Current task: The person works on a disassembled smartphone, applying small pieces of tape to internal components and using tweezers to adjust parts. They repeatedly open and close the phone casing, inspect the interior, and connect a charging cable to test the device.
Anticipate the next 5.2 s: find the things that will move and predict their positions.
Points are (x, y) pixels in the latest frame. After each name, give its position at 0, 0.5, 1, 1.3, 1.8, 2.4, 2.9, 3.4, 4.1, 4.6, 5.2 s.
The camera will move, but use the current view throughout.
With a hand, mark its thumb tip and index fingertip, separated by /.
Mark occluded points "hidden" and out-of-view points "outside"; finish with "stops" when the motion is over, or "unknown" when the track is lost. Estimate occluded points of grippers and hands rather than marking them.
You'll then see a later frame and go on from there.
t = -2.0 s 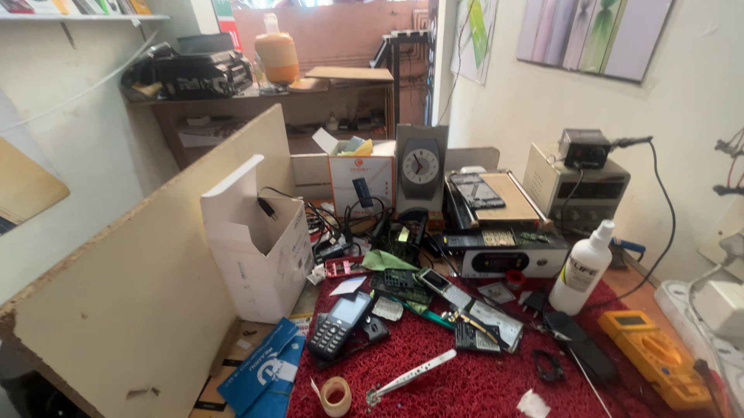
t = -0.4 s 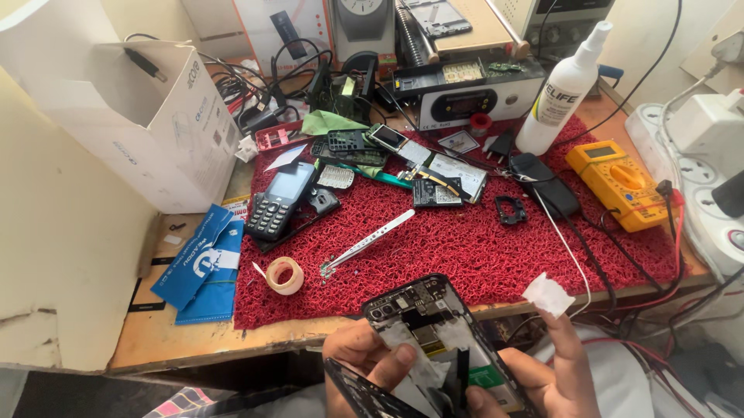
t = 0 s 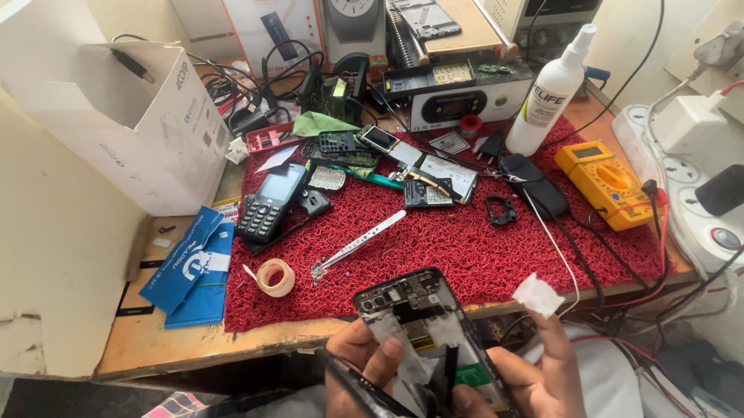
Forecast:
disassembled black smartphone: (428, 351) (416, 355) (439, 369) (444, 383) (442, 380) (443, 381) (433, 396) (431, 389) (448, 402) outside outside
small piece of white tape: (538, 295) (476, 371) (474, 378) (486, 384) (492, 393) (505, 404) (521, 265) (522, 252) outside hidden hidden
left hand: (393, 343)/(409, 317) (396, 351)/(400, 349) (432, 387)/(435, 349) (441, 397)/(438, 361) (436, 388)/(431, 360) (435, 394)/(433, 364) (437, 414)/(430, 381) (428, 406)/(431, 376) outside/(433, 390) outside/(440, 388) outside/(441, 399)
right hand: (467, 385)/(532, 310) (482, 411)/(482, 371) (481, 389)/(487, 377) (497, 392)/(505, 381) (497, 402)/(512, 392) outside/(516, 401) (481, 414)/(518, 271) (459, 387)/(525, 256) outside/(538, 406) outside/(559, 409) outside/(510, 362)

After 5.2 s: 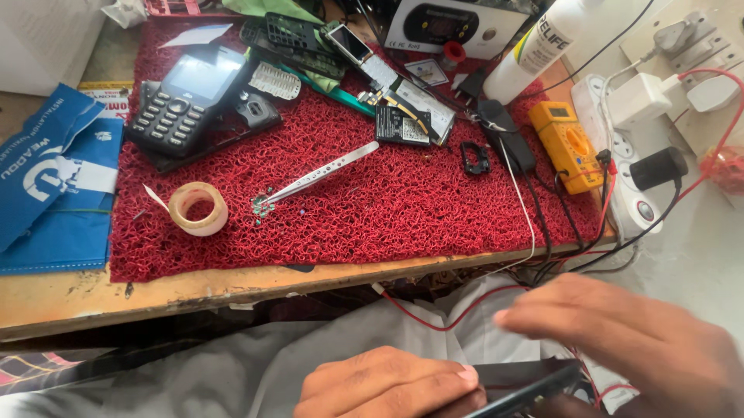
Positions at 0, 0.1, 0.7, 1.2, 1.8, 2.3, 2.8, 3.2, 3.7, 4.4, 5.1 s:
disassembled black smartphone: (517, 389) (506, 389) (431, 383) outside outside outside outside outside (442, 210) (416, 187) (376, 164)
small piece of white tape: hidden hidden (457, 365) outside outside outside outside outside hidden hidden hidden
left hand: (473, 400)/(466, 369) (450, 412)/(460, 376) (415, 380)/(426, 367) outside outside outside outside outside/(381, 409) (413, 191)/(420, 205) (401, 163)/(400, 176) (390, 160)/(324, 127)
right hand: (538, 392)/(516, 323) (529, 407)/(510, 346) (450, 388)/(433, 363) outside outside outside outside outside (503, 214)/(474, 206) (431, 220)/(433, 170) (402, 185)/(393, 158)

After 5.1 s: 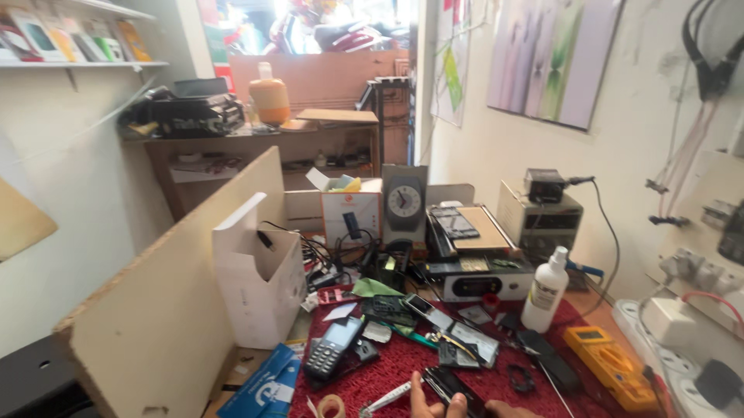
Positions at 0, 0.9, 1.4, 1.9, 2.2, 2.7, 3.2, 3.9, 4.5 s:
disassembled black smartphone: (453, 391) (505, 403) (505, 394) (499, 396) stops
left hand: (457, 385)/(405, 359) (482, 408)/(483, 385) (486, 397)/(489, 359) (480, 395)/(486, 367) (479, 393)/(485, 363) (479, 391)/(483, 363) (481, 391)/(484, 367) (483, 393)/(488, 368) (484, 395)/(490, 369)
right hand: (488, 415)/(474, 387) outside/(572, 407) outside outside outside outside outside outside outside

